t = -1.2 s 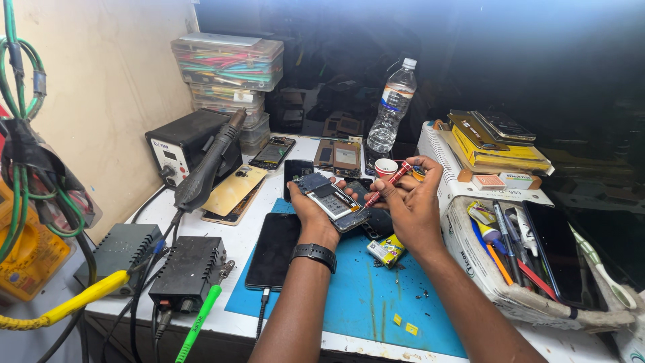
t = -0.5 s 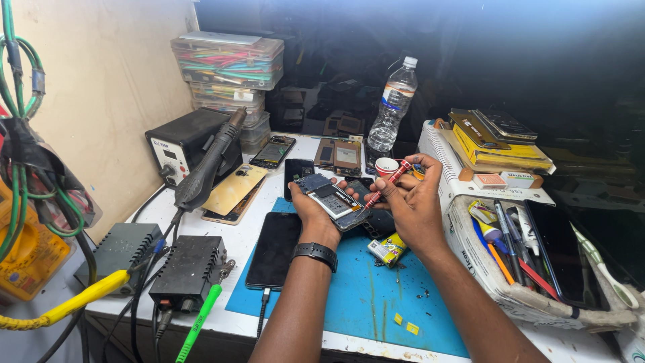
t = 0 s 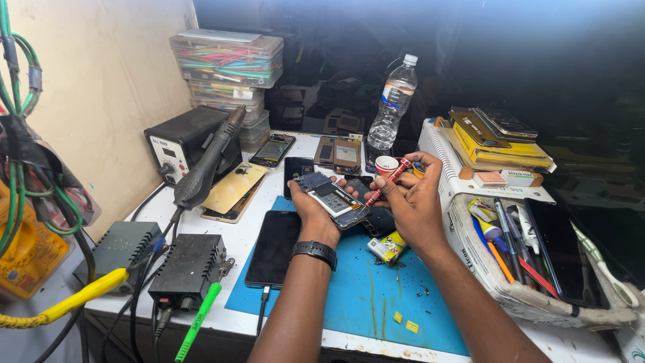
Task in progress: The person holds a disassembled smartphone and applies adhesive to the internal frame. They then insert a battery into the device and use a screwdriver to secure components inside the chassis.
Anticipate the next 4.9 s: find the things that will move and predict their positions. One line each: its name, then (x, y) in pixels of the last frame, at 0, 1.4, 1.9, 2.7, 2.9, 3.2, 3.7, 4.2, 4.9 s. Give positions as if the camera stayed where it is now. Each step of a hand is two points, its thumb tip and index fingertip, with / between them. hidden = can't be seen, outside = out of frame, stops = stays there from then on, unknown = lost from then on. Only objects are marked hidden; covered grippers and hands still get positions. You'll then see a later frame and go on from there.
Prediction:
red precision screwdriver: (387, 184) (386, 185) (383, 184) (376, 187) (374, 187) (375, 185) (374, 183) (377, 183) (379, 208)
left hand: (288, 185)/(333, 179) (288, 185)/(333, 179) (288, 184)/(332, 178) (288, 184)/(333, 179) (289, 184)/(333, 179) (291, 182)/(334, 179) (291, 183)/(334, 178) (293, 181)/(336, 178) (275, 193)/(314, 175)
right hand: (382, 178)/(405, 159) (381, 181)/(403, 161) (379, 185)/(399, 164) (372, 188)/(390, 165) (374, 188)/(390, 166) (371, 191)/(387, 169) (370, 192)/(384, 169) (365, 199)/(386, 172) (375, 216)/(379, 209)

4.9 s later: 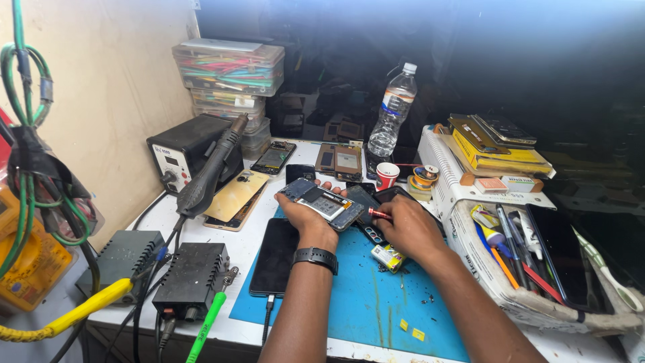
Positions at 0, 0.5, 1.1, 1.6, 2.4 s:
disassembled smartphone with exposed battery: (322, 204) (324, 204) (324, 204) (323, 204) (360, 210)
red precision screwdriver: (380, 215) (370, 216) (371, 213) (376, 211) (405, 174)
left hand: (276, 200)/(315, 182) (276, 197)/(315, 181) (276, 199)/(316, 182) (276, 197)/(317, 182) (326, 166)/(380, 184)
right hand: (376, 222)/(379, 216) (360, 225)/(362, 215) (364, 222)/(368, 215) (373, 221)/(374, 214) (398, 175)/(401, 180)

